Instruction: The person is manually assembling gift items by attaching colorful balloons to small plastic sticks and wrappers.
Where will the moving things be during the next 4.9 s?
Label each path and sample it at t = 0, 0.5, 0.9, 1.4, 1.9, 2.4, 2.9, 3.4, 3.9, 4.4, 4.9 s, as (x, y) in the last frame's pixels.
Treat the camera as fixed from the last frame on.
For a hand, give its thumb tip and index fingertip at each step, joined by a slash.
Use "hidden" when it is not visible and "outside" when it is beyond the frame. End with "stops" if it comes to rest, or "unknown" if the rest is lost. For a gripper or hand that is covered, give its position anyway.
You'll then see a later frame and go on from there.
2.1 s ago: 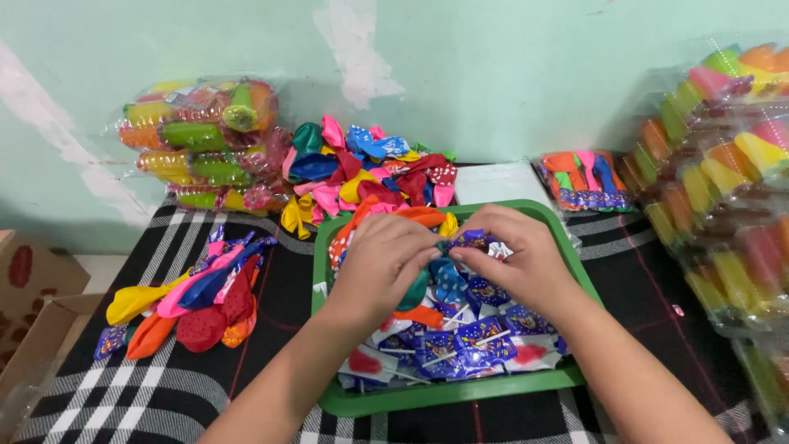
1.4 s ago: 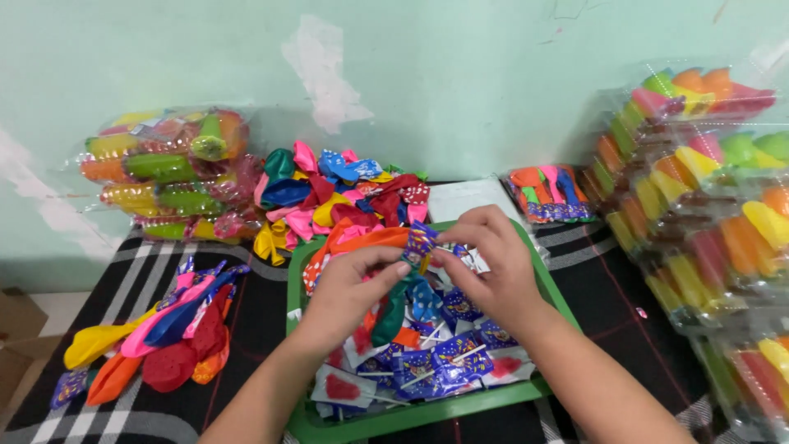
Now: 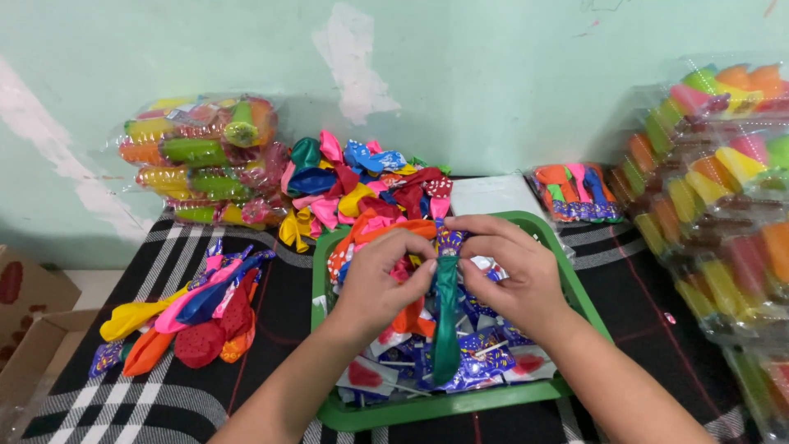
green balloon with wrapped lollipop: (446, 308) (453, 310) (423, 284) (214, 281) (202, 296) stops
orange printed balloon: (411, 318) (411, 318) (411, 318) (411, 318) (411, 318) (411, 318) (411, 318) (411, 318) (411, 318) (411, 318) (411, 286)
lollipop in purple wrapper: hidden hidden hidden hidden (452, 246) (436, 252) (437, 258) (438, 263) (464, 252) (473, 252) (510, 209)
left hand: (437, 266)/(436, 258) (433, 260)/(435, 270) (436, 269)/(422, 274) (246, 255)/(224, 273) (403, 253)/(411, 248) (435, 273)/(441, 276) (432, 269)/(436, 283) (430, 263)/(437, 262) (441, 273)/(440, 265) (445, 279)/(448, 269) (445, 327)/(432, 319)
right hand: (455, 256)/(456, 259) (458, 260)/(463, 266) (458, 258)/(460, 258) (473, 284)/(460, 283) (470, 245)/(465, 241) (442, 274)/(440, 273) (438, 281)/(439, 268) (447, 267)/(441, 260) (449, 268)/(456, 230) (460, 273)/(462, 262) (496, 221)/(506, 211)

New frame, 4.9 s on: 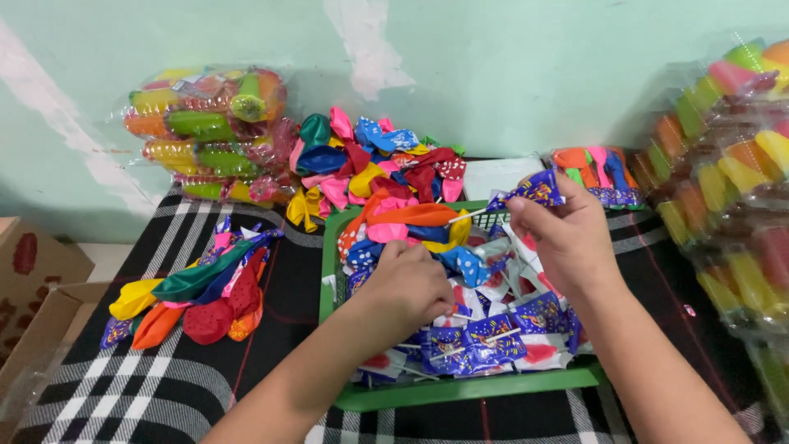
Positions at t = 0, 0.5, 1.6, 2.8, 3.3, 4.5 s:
orange printed balloon: (423, 270) (425, 241) (425, 283) (441, 299) (445, 304) (438, 267)
lollipop in purple wrapper: (528, 192) (554, 187) (492, 240) (472, 220) (468, 224) (478, 250)
left hand: (454, 312)/(441, 304) (418, 222)/(426, 212) (455, 252)/(457, 239) (459, 258)/(457, 245) (449, 258)/(450, 245) (465, 279)/(457, 264)
right hand: (512, 205)/(523, 194) (536, 194)/(545, 183) (471, 252)/(480, 246) (473, 239)/(474, 237) (472, 241)/(476, 241) (460, 268)/(469, 209)

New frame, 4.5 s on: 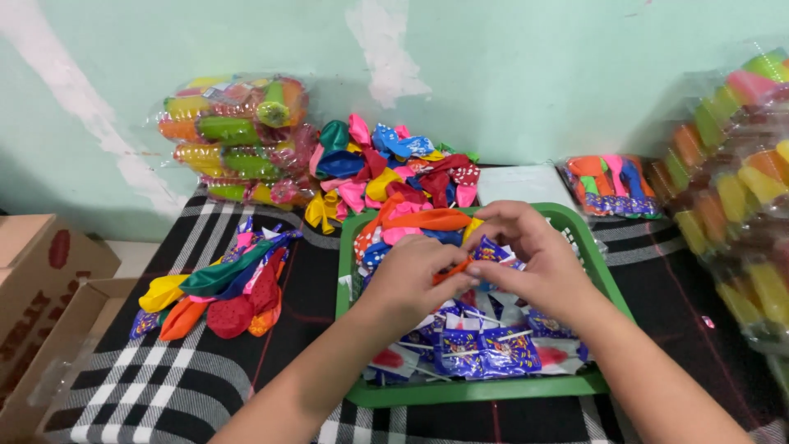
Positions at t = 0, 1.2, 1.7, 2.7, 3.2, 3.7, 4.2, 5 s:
orange printed balloon: (451, 268) (223, 270) stops
lollipop in purple wrapper: (491, 253) (245, 230) stops
pink balloon: hidden (422, 259) (422, 259) hidden hidden hidden hidden (422, 235)
lollipop in purple wrapper: hidden hidden hidden (454, 254) (459, 250) (458, 262) (498, 231) (544, 204)
left hand: (476, 282)/(469, 268) (430, 289)/(427, 287) (409, 320)/(413, 299) (453, 264)/(456, 225) (449, 269)/(455, 221) (458, 277)/(464, 233) (439, 253)/(446, 227) (408, 232)/(410, 217)
right hand: (472, 272)/(482, 214) (469, 321)/(477, 306) (467, 295)/(475, 288) (460, 276)/(460, 273) (460, 271)/(454, 264) (462, 261)/(463, 258) (485, 245)/(489, 236) (524, 212)/(528, 215)

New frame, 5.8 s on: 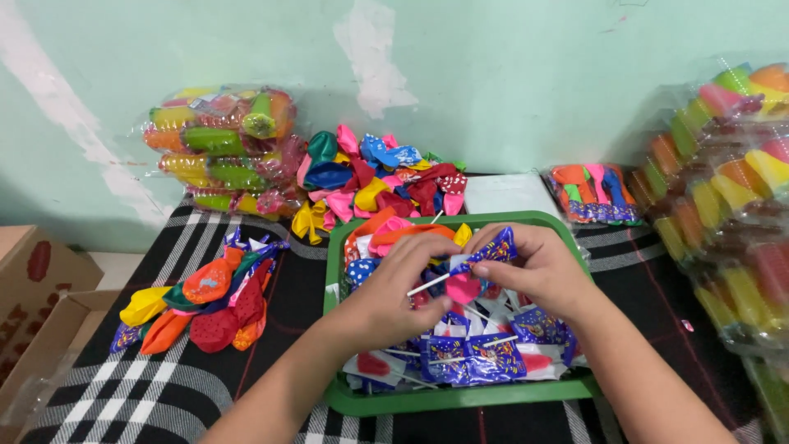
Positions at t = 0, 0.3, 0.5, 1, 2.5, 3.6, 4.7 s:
pink balloon: (461, 289) (436, 306) (422, 277) (414, 276) (423, 279) (427, 292) (435, 307)
lollipop in purple wrapper: (486, 253) (483, 257) (513, 224) (513, 224) (478, 259) (473, 263) (465, 268)
left hand: (447, 303)/(459, 250) (455, 294)/(447, 274) (434, 253)/(441, 262) (432, 262)/(432, 260) (430, 260)/(434, 253) (442, 272)/(442, 264) (456, 284)/(445, 272)
right hand: (474, 273)/(472, 266) (468, 275)/(466, 267) (496, 235)/(495, 234) (492, 237)/(494, 234) (461, 263)/(463, 257) (458, 269)/(454, 256) (457, 282)/(456, 264)

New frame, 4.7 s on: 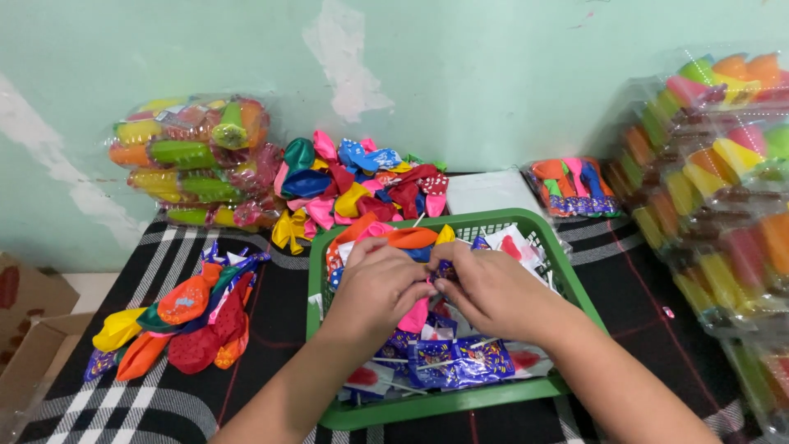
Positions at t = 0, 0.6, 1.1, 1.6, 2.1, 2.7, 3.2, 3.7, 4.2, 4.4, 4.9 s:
pink balloon: (415, 312) (412, 307) (420, 315) (433, 325) (439, 317) (307, 231) (265, 300) (231, 354) stops
lollipop in purple wrapper: (445, 270) (431, 239) (434, 243) (436, 245) (437, 253) (327, 188) (271, 305) stops
lollipop in purple wrapper: hidden hidden hidden hidden hidden hidden hidden (458, 232) (439, 229) (442, 221) (461, 237)
left hand: (438, 287)/(427, 275) (424, 264)/(428, 268) (430, 276)/(431, 282) (428, 278)/(425, 269) (426, 274)/(430, 272) (324, 224)/(320, 187) (253, 245)/(236, 237) (456, 268)/(456, 251) (446, 251)/(447, 263) (435, 244)/(443, 255) (451, 255)/(456, 257)
right hand: (438, 285)/(436, 267) (431, 274)/(429, 267) (441, 261)/(444, 258) (443, 259)/(447, 261) (444, 265)/(446, 268) (448, 263)/(439, 254) (440, 320)/(447, 316) (462, 242)/(466, 243) (462, 239)/(448, 237) (460, 234)/(442, 224) (467, 260)/(467, 210)

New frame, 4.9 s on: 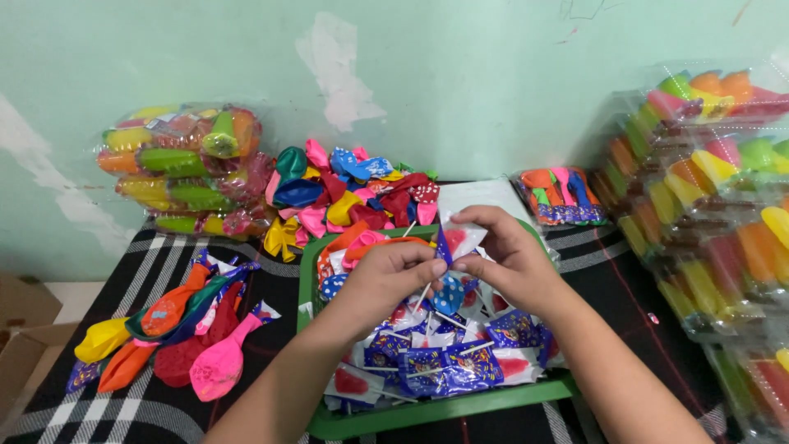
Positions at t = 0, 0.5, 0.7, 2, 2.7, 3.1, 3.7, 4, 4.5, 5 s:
lollipop in purple wrapper: (452, 244) (465, 251) (456, 230) (511, 206) (511, 207) (511, 210) (493, 221) (479, 233) (468, 251) (471, 250)
dark blue balloon: hidden hidden hidden (425, 259) (411, 262) (410, 265) (415, 274) (421, 276) (430, 273) (433, 272)
left hand: (442, 263)/(448, 264) (458, 283)/(454, 259) (442, 257)/(444, 245) (422, 257)/(414, 261) (416, 250)/(420, 228) (421, 250)/(424, 226) (420, 257)/(433, 237) (428, 261)/(439, 235) (439, 265)/(447, 235) (439, 268)/(445, 231)
right hand: (458, 267)/(458, 218) (454, 263)/(455, 213) (445, 256)/(456, 216) (496, 210)/(492, 214) (494, 208)/(492, 211) (492, 211)/(489, 210) (474, 229)/(476, 223) (456, 243)/(462, 241) (445, 258)/(453, 258) (449, 259)/(451, 258)

